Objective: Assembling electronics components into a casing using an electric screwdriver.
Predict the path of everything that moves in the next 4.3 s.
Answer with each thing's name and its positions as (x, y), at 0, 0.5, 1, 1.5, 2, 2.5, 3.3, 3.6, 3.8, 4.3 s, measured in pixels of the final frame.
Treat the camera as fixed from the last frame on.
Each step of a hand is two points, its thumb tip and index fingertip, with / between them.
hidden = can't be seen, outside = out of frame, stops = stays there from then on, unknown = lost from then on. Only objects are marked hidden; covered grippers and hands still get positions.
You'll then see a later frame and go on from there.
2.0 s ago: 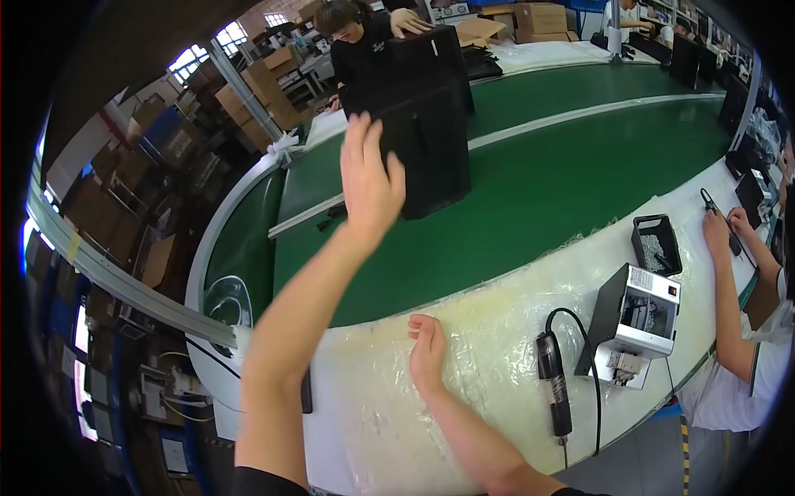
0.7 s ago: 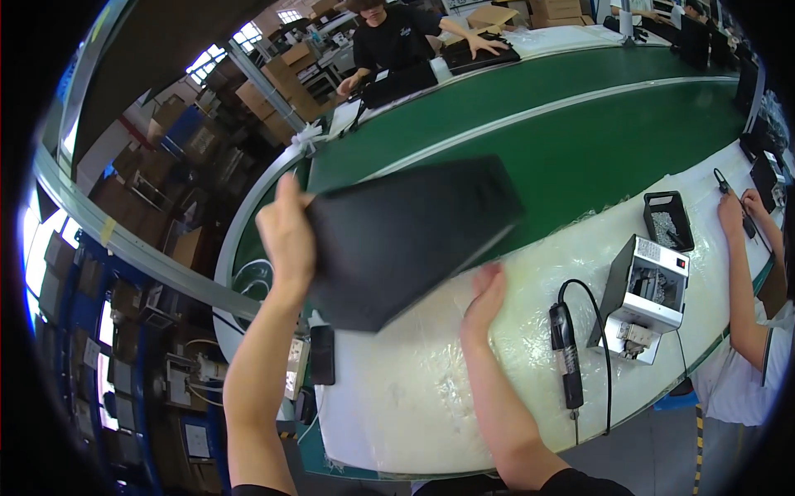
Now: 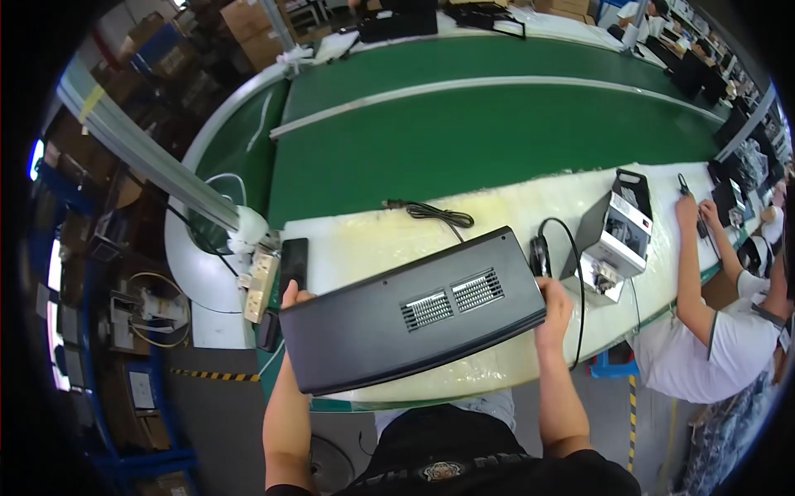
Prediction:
black corded electric screwdriver: (540, 260) (547, 292) (683, 300) (663, 261) (627, 175) (591, 159) (663, 269) (670, 273) (623, 250) (330, 236)
left hand: (291, 281)/(293, 313) (322, 241)/(332, 260) (506, 277)/(487, 246) (505, 280)/(490, 247) (511, 279)/(486, 254) (509, 278)/(483, 254) (383, 294)/(373, 276) (388, 298)/(377, 281) (400, 299)/(380, 288) (401, 299)/(375, 292)
right hand: (553, 281)/(533, 281) (542, 289)/(562, 270) (704, 295)/(722, 274) (690, 246)/(704, 223) (690, 152)/(671, 83) (613, 142)/(613, 80) (672, 251)/(687, 250) (728, 256)/(727, 209) (760, 270)/(706, 104) (299, 262)/(370, 90)

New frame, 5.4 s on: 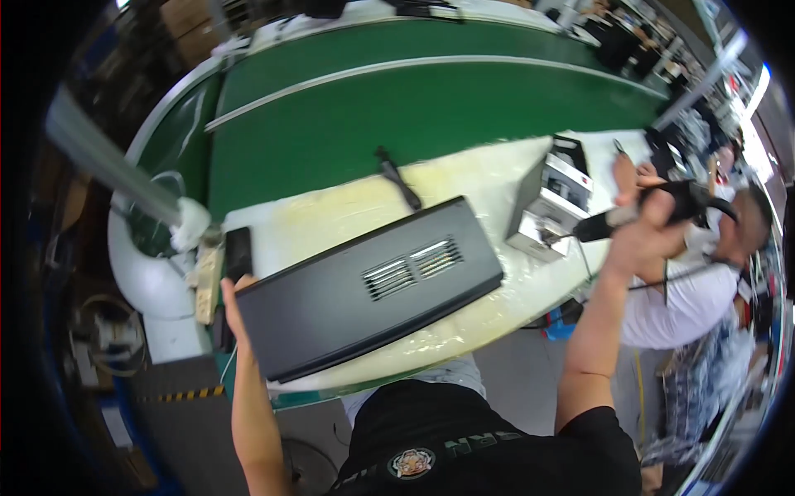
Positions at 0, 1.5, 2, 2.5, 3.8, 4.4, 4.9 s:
black appliance casing with vents and power cord: (366, 289) (463, 189) (464, 189) (466, 192) (424, 191) (401, 237) (402, 242)
black corded electric screwdriver: (636, 211) outside outside outside (650, 206) (625, 218) (474, 72)
left hand: (230, 268)/(259, 289) (524, 143)/(487, 97) (524, 142)/(487, 97) (523, 142)/(485, 96) (321, 194)/(329, 179) (419, 148)/(404, 164) (383, 227)/(363, 200)

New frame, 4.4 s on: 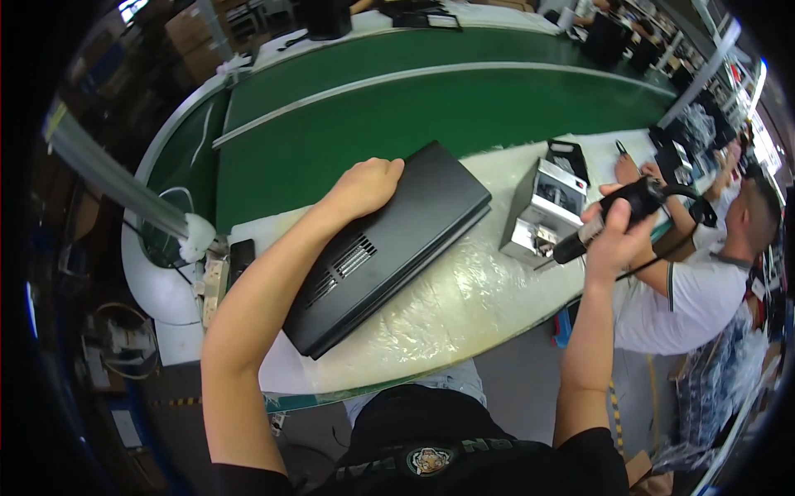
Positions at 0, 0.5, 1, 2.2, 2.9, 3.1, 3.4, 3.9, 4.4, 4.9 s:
black corded electric screwdriver: (609, 219) (418, 87) (343, 98) (614, 213) (385, 155) (274, 157) (249, 167) (230, 168) (607, 198) (581, 223)
left hand: (397, 161)/(386, 176) (362, 239)/(344, 214) (364, 242)/(347, 215) (274, 281)/(265, 258) (309, 278)/(299, 259) (312, 278)/(303, 258) (313, 277)/(305, 258) (312, 278)/(303, 258) (295, 283)/(289, 261) (295, 279)/(289, 258)
right hand: (623, 197)/(633, 181) (411, 28)/(429, 7) (303, 80)/(323, 59) (620, 192)/(638, 184) (347, 114)/(380, 18) (210, 151)/(260, 56) (192, 192)/(230, 82) (192, 186)/(215, 136) (621, 172)/(624, 163) (595, 200)/(611, 174)

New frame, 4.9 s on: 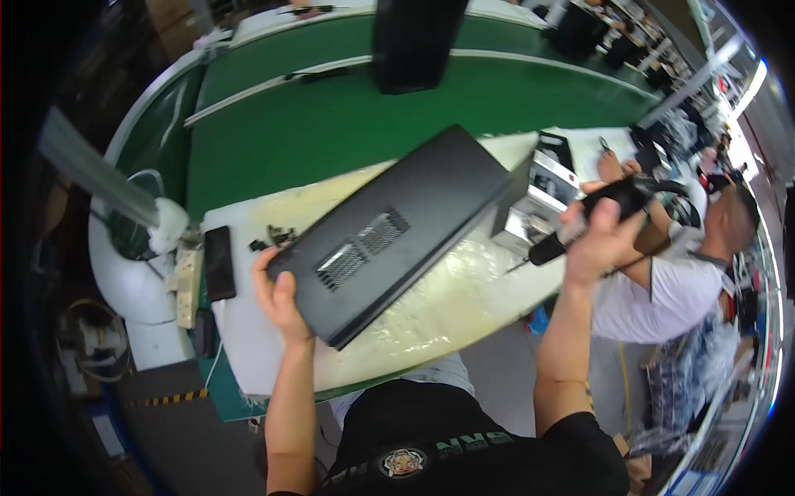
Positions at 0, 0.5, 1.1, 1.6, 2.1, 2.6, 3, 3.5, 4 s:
black appliance casing with vents and power cord: (391, 236) (391, 236) (391, 236) (386, 241) (350, 170) (335, 58) (369, 32) stops
black corded electric screwdriver: (590, 219) (284, 148) (223, 163) (456, 149) (531, 248) (517, 257) (475, 245) (480, 208) (480, 208)
left hand: (285, 272)/(276, 247) (301, 272)/(290, 249) (307, 271)/(296, 251) (282, 263)/(308, 264) (282, 229)/(298, 205) (303, 59)/(318, 51) (333, 84)/(342, 71) (337, 218)/(344, 212) (334, 220)/(342, 215)
right hand: (613, 200)/(624, 175) (211, 144)/(277, 18) (167, 210)/(202, 125) (533, 114)/(466, 1) (555, 219)/(538, 190) (531, 229)/(523, 221) (471, 216)/(478, 211) (393, 189)/(402, 168) (344, 208)/(339, 206)

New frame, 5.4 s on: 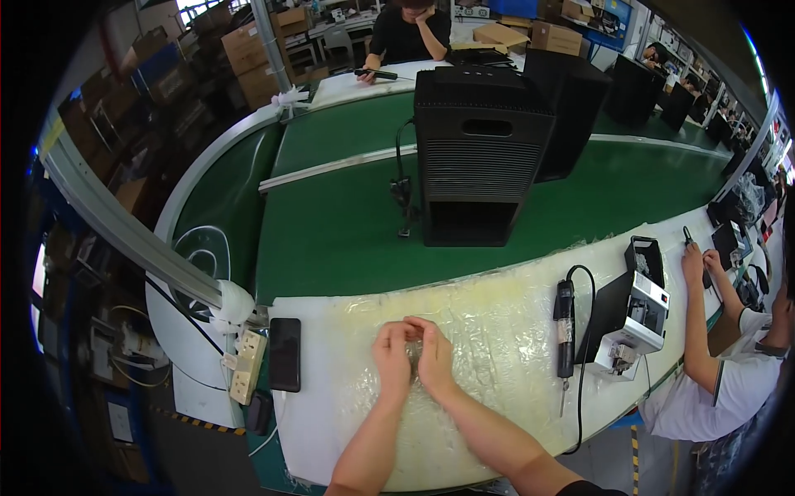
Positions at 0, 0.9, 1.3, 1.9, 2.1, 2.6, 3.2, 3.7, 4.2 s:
left hand: (398, 327)/(408, 329) (407, 327)/(421, 332) (400, 324)/(419, 325) (385, 324)/(401, 320) (400, 323)/(419, 323) (384, 323)/(401, 318) (416, 328)/(427, 328) (406, 327)/(420, 326) (399, 325)/(415, 326)
right hand: (431, 326)/(412, 323) (431, 325)/(415, 320) (420, 331)/(405, 335) (437, 326)/(420, 323) (423, 330)/(408, 333) (442, 321)/(425, 320) (441, 321)/(422, 321) (446, 316)/(431, 318) (419, 330)/(408, 335)

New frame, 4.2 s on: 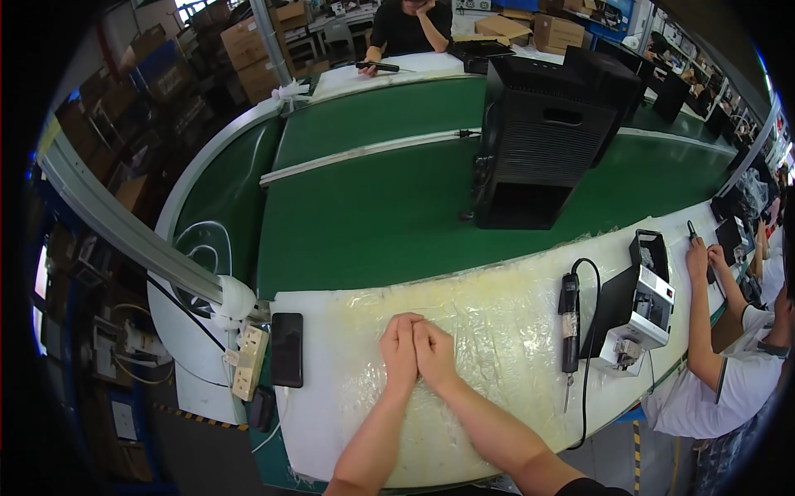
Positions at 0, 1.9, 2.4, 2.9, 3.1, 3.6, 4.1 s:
left hand: (401, 320)/(417, 321) (415, 324)/(429, 324) (398, 318)/(415, 321) (409, 322)/(423, 326) (386, 320)/(403, 320) (416, 327)/(431, 328) (397, 322)/(416, 323)
right hand: (421, 325)/(410, 330) (438, 315)/(421, 320) (424, 324)/(413, 327) (436, 316)/(414, 318) (437, 320)/(417, 323) (438, 316)/(418, 322) (421, 328)/(405, 332)

